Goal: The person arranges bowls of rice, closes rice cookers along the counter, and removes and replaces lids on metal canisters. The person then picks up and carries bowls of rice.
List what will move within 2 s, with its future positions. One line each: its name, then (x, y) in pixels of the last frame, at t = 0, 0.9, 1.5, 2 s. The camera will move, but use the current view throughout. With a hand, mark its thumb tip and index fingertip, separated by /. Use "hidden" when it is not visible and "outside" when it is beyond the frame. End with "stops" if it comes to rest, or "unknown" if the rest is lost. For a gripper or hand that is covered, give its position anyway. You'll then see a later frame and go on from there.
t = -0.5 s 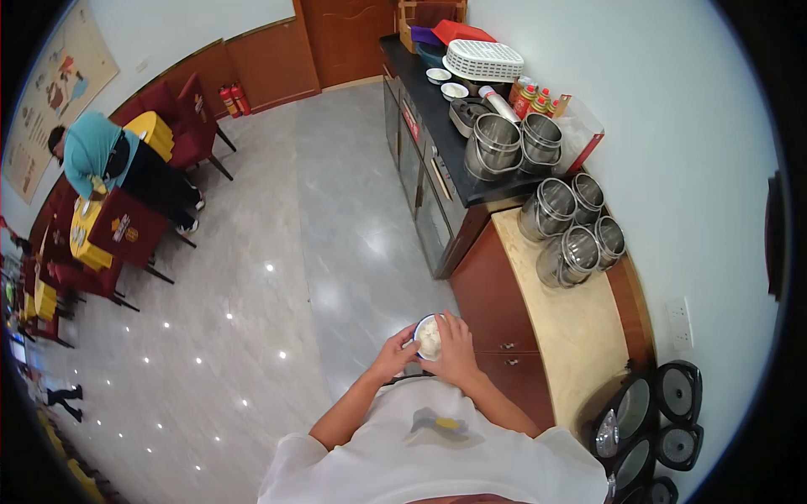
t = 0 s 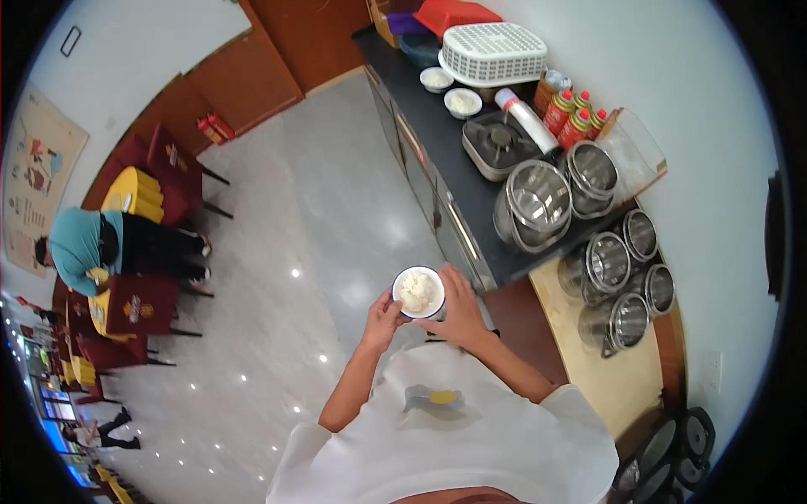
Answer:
blue and white bowl of rice: (417, 292) (427, 106) (433, 104) (435, 104)
left hand: (400, 301)/(403, 285) (414, 105)/(420, 104) (420, 102)/(427, 100) (420, 104)/(426, 101)
right hand: (421, 324)/(442, 273) (412, 167)/(433, 156) (415, 154)/(436, 153) (419, 163)/(440, 166)

